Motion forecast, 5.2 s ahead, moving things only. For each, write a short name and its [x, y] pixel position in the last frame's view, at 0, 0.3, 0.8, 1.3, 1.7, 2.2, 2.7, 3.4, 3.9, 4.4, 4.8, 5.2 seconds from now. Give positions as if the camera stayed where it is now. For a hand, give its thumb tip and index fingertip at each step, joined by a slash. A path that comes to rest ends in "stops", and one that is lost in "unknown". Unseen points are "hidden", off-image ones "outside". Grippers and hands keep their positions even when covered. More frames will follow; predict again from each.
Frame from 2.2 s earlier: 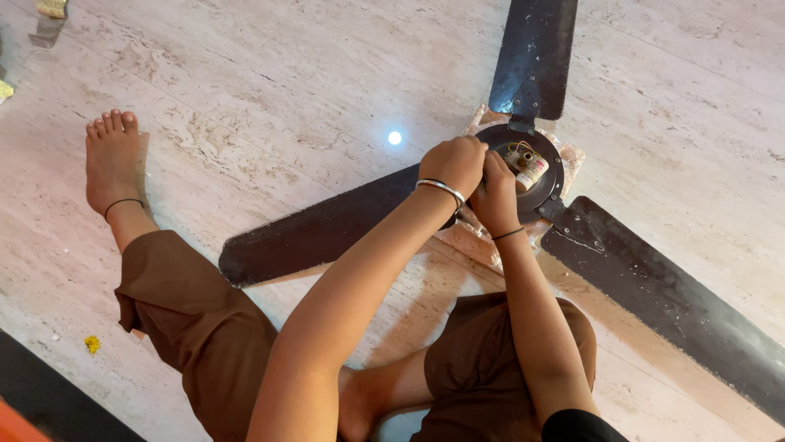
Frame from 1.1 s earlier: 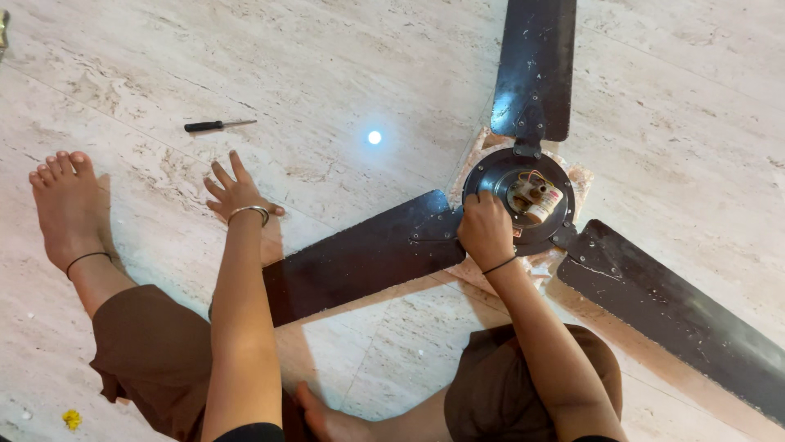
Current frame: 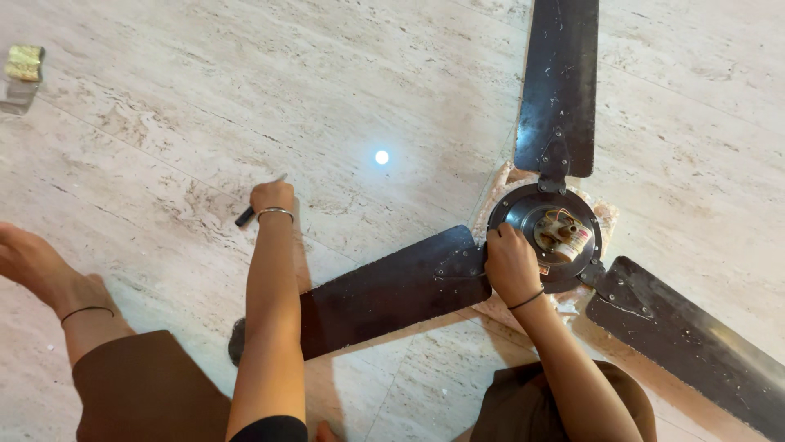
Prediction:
black-handled screwdriver: [251, 211] [291, 264] [376, 419] [366, 387] outside outside outside outside [357, 256] [332, 220] [330, 205] [333, 210]
single dark fan blade: [365, 295] [365, 295] [365, 295] [353, 314] [276, 428] outside outside [368, 392] [363, 174] [362, 171] [352, 160] [359, 172]
left hand: [279, 195]/[279, 197] [316, 238]/[315, 236] [389, 383]/[391, 388] [357, 328]/[355, 346] outside outside outside outside [369, 214]/[361, 221] [340, 170]/[336, 185] [336, 161]/[334, 175] [340, 169]/[339, 181]
right hand: [497, 254]/[493, 247] [485, 255]/[488, 253] [490, 274]/[497, 272] [497, 296]/[501, 296] [503, 427]/[504, 416] outside outside outside [582, 372]/[576, 367] [576, 355]/[568, 352] [579, 351]/[573, 346] [579, 360]/[575, 354]

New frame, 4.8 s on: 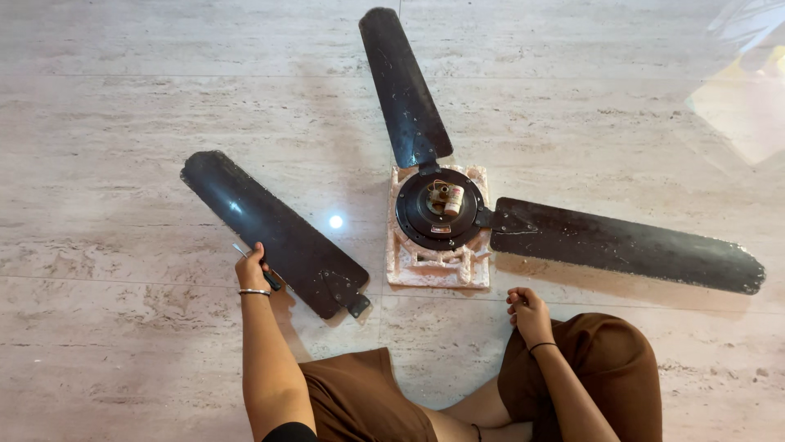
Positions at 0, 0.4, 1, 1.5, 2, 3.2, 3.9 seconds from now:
black-handled screwdriver: [266, 273] [272, 277] [279, 276] [279, 275] [293, 279] hidden hidden
single dark fan blade: [275, 235] [285, 242] [287, 240] [294, 235] [291, 236] [279, 229] [276, 226]
left hand: [260, 239]/[262, 251] [267, 245]/[270, 255] [264, 246]/[267, 257] [270, 247]/[275, 254] [280, 256]/[281, 257] [372, 287]/[361, 278] [415, 275]/[394, 275]
right hand: [513, 294]/[509, 294] [512, 300]/[509, 298] [418, 253]/[418, 249] [422, 258]/[420, 258] [423, 268]/[421, 262] [438, 286]/[436, 280] [475, 261]/[483, 245]

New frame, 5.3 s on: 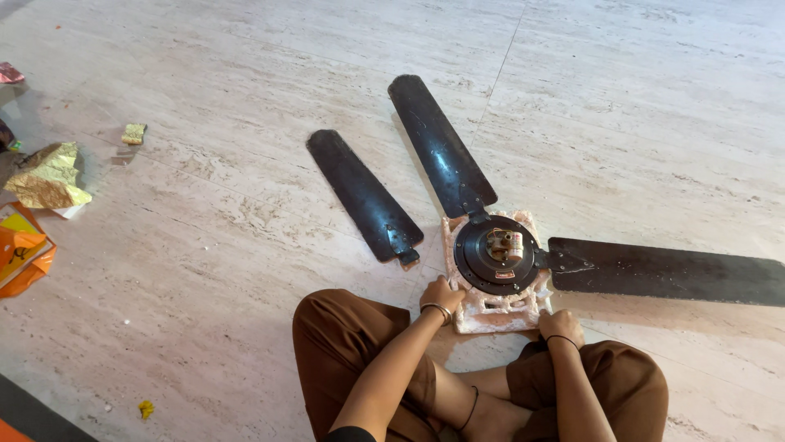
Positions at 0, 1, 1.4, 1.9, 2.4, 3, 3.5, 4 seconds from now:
black-handled screwdriver: hidden hidden [466, 303] [564, 265] [558, 260] [559, 262] [552, 259] [543, 253]
left hand: [462, 290]/[447, 289] [453, 282]/[450, 292] [454, 280]/[466, 292] [488, 314]/[489, 316] [483, 315]/[482, 318] [484, 318]/[481, 322] [487, 318]/[483, 321] [501, 293]/[502, 288]
right hand: [542, 312]/[558, 319] [555, 298]/[561, 305] [476, 313]/[466, 293] [566, 259]/[570, 261] [558, 253]/[567, 260] [560, 254]/[569, 264] [546, 254]/[556, 260] [539, 249]/[551, 249]

